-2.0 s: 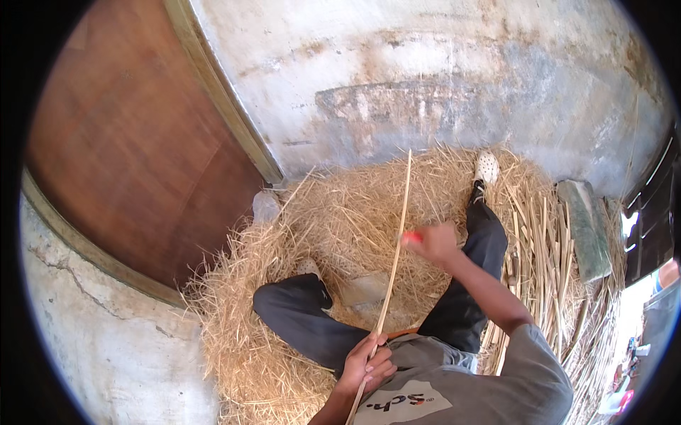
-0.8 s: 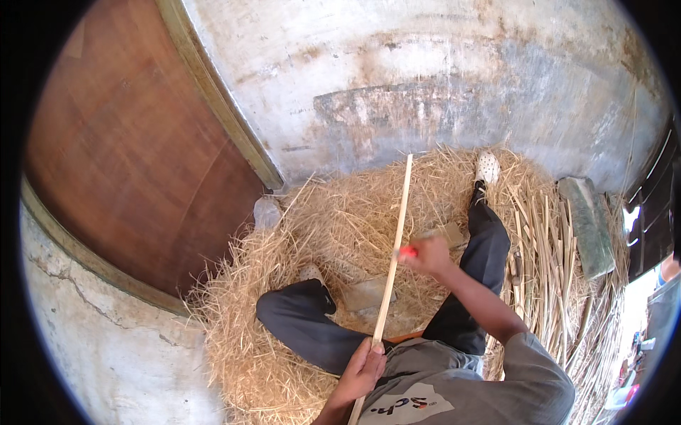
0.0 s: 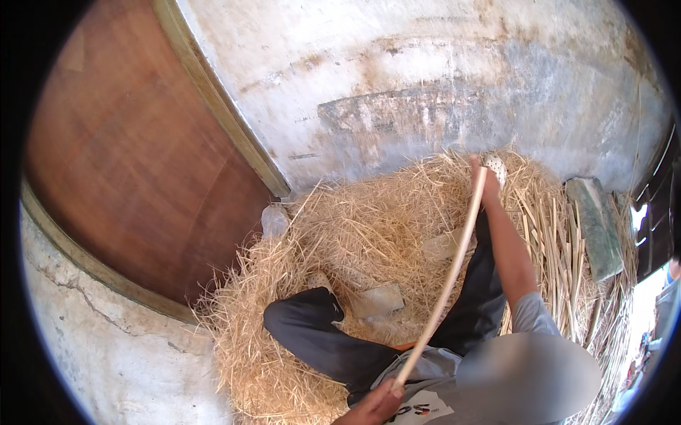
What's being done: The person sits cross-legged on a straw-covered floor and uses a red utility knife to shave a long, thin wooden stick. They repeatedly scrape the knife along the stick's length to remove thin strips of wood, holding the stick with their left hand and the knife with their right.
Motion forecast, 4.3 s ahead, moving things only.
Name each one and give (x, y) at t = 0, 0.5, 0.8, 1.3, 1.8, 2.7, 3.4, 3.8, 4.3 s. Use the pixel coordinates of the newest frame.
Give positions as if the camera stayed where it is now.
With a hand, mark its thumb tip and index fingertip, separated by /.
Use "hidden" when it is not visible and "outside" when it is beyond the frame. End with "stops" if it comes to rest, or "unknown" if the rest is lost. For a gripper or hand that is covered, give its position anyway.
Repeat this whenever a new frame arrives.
long thin wooden stick: (447, 291) (407, 277) (401, 278) (386, 277) (385, 284) (391, 293) (388, 301) (397, 301) (407, 299)
red utility knife: (443, 227) (442, 255) (431, 261) (402, 305) (402, 288) (409, 275) (412, 250) (424, 225) (441, 197)
left hand: (385, 389)/(392, 384) (395, 335)/(402, 326) (390, 330)/(398, 329) (383, 320)/(392, 321) (386, 323)/(392, 327) (392, 331)/(394, 337) (391, 346)/(390, 350) (396, 364)/(392, 364) (397, 382)/(391, 383)
right hand: (469, 163)/(477, 176) (429, 250)/(420, 263) (407, 264)/(409, 270) (388, 320)/(415, 305) (390, 287)/(413, 274) (394, 293)/(418, 278) (398, 261)/(420, 250) (411, 229)/(430, 224) (430, 201)/(447, 200)

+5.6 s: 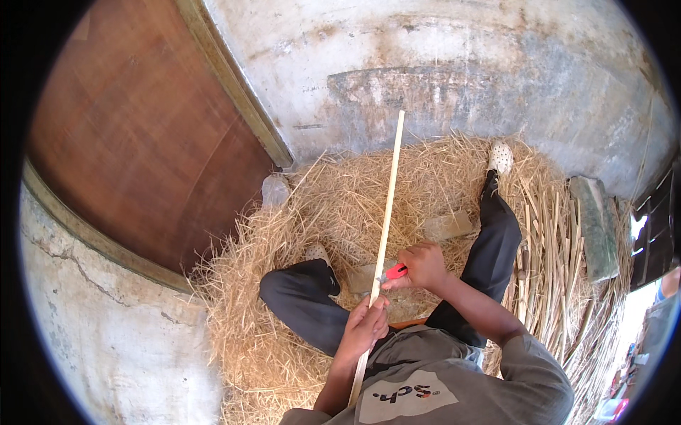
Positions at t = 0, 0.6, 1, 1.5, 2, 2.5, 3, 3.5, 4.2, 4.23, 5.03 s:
long thin wooden stick: (382, 253) (390, 264) (383, 257) (386, 266) (411, 270) (408, 259) (392, 269) (398, 286) (404, 281) (404, 281) (402, 294)
red utility knife: (397, 271) (406, 265) (396, 262) (403, 238) (416, 234) (432, 228) (414, 253) (421, 230) (442, 214) (442, 214) (423, 246)
left hand: (379, 300)/(388, 304) (386, 311)/(393, 313) (385, 299)/(390, 301) (387, 312)/(393, 312) (392, 346)/(398, 345) (387, 328)/(399, 326) (383, 317)/(395, 316) (393, 331)/(400, 330) (389, 331)/(401, 330) (389, 329)/(401, 328) (401, 306)/(411, 298)
right hand: (384, 289)/(413, 266) (394, 271)/(414, 264) (383, 278)/(409, 259) (392, 244)/(415, 236) (438, 178)/(442, 200) (409, 228)/(407, 240) (399, 265)/(423, 253) (407, 240)/(427, 232) (430, 208)/(422, 226) (428, 210)/(421, 226) (407, 262)/(432, 253)

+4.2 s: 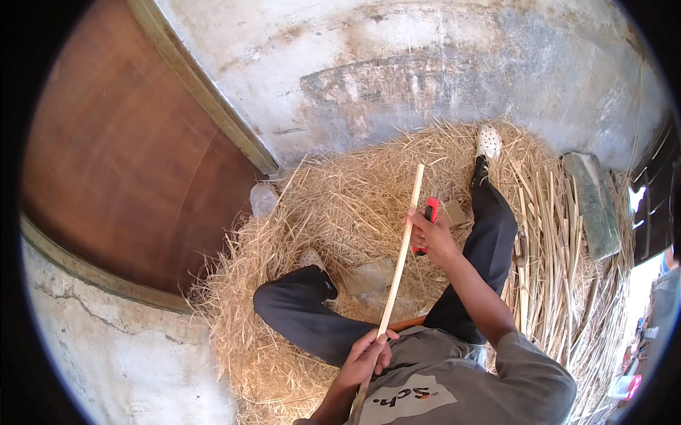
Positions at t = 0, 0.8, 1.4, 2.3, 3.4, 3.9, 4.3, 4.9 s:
long thin wooden stick: (395, 287) (392, 300) (392, 308) (381, 297) (375, 293) (372, 299) (382, 311) (375, 288)
red utility knife: (430, 212) (413, 248) (407, 241) (398, 231) (396, 266) (396, 225) (395, 241) (393, 269)
left hand: (382, 337)/(395, 334) (392, 314)/(403, 304) (381, 337)/(395, 329) (383, 329)/(389, 315) (370, 317)/(388, 310) (368, 323)/(386, 317) (368, 339)/(385, 334) (372, 309)/(388, 302)
right hand: (414, 210)/(409, 227) (397, 266)/(423, 254) (442, 160)/(452, 180) (383, 246)/(408, 231) (381, 283)/(407, 263) (382, 237)/(405, 226) (428, 176)/(440, 196) (378, 287)/(405, 271)

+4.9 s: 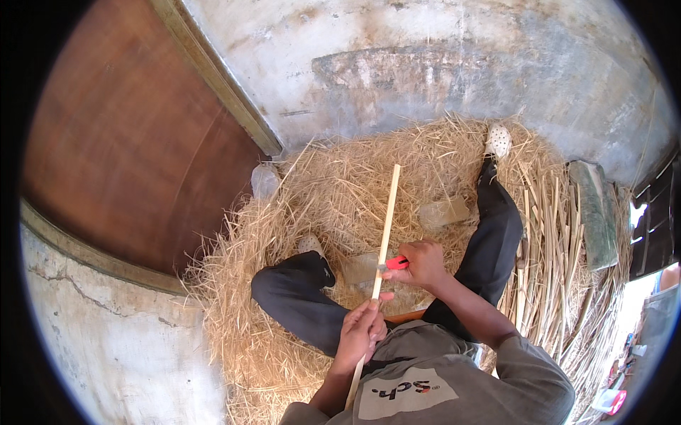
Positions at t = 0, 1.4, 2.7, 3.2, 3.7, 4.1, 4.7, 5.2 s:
long thin wooden stick: (378, 283) (420, 306) (375, 236) (377, 234) (387, 247) (395, 249) (400, 253) (404, 272)
red utility knife: (397, 263) hidden hidden (389, 247) (402, 205) (411, 197) (420, 192) (446, 162)
left hand: (374, 304)/(390, 298) (387, 335)/(404, 331) (371, 299)/(369, 280) (373, 288)/(373, 271) (383, 301)/(380, 281) (390, 309)/(384, 288) (391, 334)/(383, 312) (379, 370)/(376, 359)
right hand: (381, 281)/(409, 266) (418, 176)/(430, 190) (408, 197)/(414, 208) (380, 260)/(402, 241) (384, 219)/(402, 213) (393, 209)/(409, 206) (407, 194)/(425, 193) (434, 154)/(443, 171)

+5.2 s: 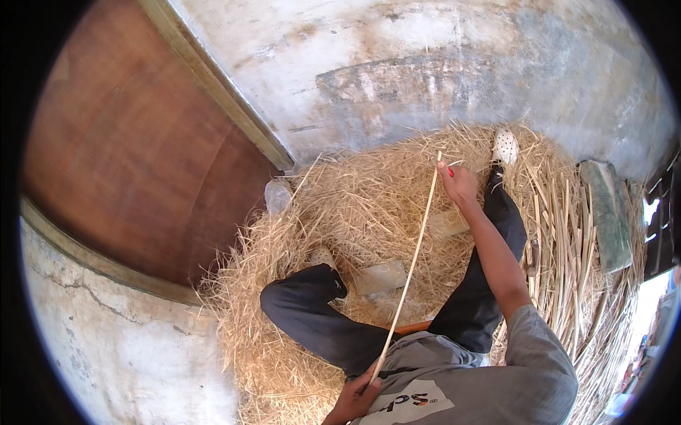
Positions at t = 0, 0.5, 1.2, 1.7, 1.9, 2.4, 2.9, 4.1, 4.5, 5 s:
long thin wooden stick: (408, 283) (383, 262) (384, 270) (398, 277) (383, 275) (379, 282) (382, 283) (369, 272) (379, 262) (381, 262)
red utility knife: (450, 172) (402, 252) (399, 258) (419, 210) (398, 262) (394, 273) (404, 239) hidden (405, 247) (396, 259)
left hand: (380, 378)/(379, 367) (378, 311)/(379, 292) (383, 318)/(378, 300) (392, 330)/(390, 310) (381, 324)/(376, 304) (376, 326)/(371, 304) (378, 332)/(372, 309) (360, 350)/(365, 336) (368, 302)/(379, 310) (371, 305)/(382, 314)
right hand: (437, 165)/(448, 180) (391, 263)/(407, 254) (388, 261)/(408, 255) (404, 218)/(420, 222) (388, 264)/(403, 255) (383, 277)/(400, 268) (393, 249)/(414, 242) (434, 163)/(449, 183) (395, 258)/(408, 247) (387, 266)/(404, 252)

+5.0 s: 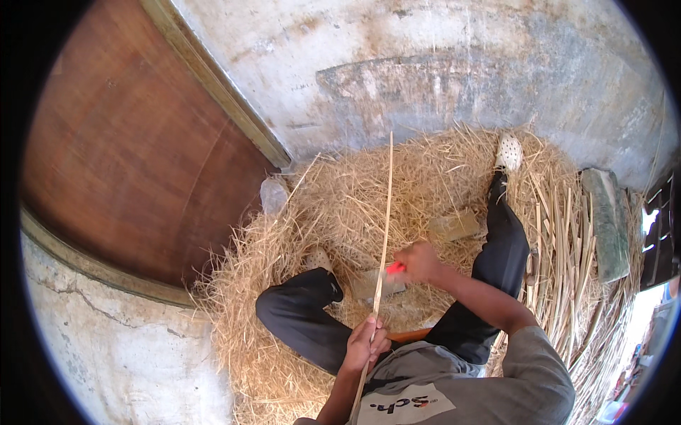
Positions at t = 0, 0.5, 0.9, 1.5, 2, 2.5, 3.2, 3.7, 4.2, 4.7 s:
long thin wooden stick: (381, 274) (380, 277) (382, 279) (378, 277) (382, 280) (387, 275) (394, 267) (396, 268) (413, 268) (421, 270)
red utility knife: (396, 269) (393, 273) (397, 260) (391, 283) (396, 269) (402, 249) (406, 262) (421, 218) (444, 165) (447, 170)
left hand: (370, 317)/(381, 328) (373, 316)/(382, 327) (374, 323)/(380, 335) (369, 321)/(376, 333) (376, 323)/(379, 337) (381, 335)/(382, 346) (383, 333)/(386, 345) (382, 348)/(384, 356) (384, 368)/(386, 373) (387, 364)/(389, 371)
right hand: (387, 276)/(405, 261) (384, 286)/(400, 272) (386, 265)/(402, 257) (380, 292)/(394, 277) (386, 274)/(401, 265) (393, 260)/(403, 254) (398, 260)/(416, 252) (406, 231)/(427, 221) (431, 171)/(449, 170) (473, 142)/(478, 163)

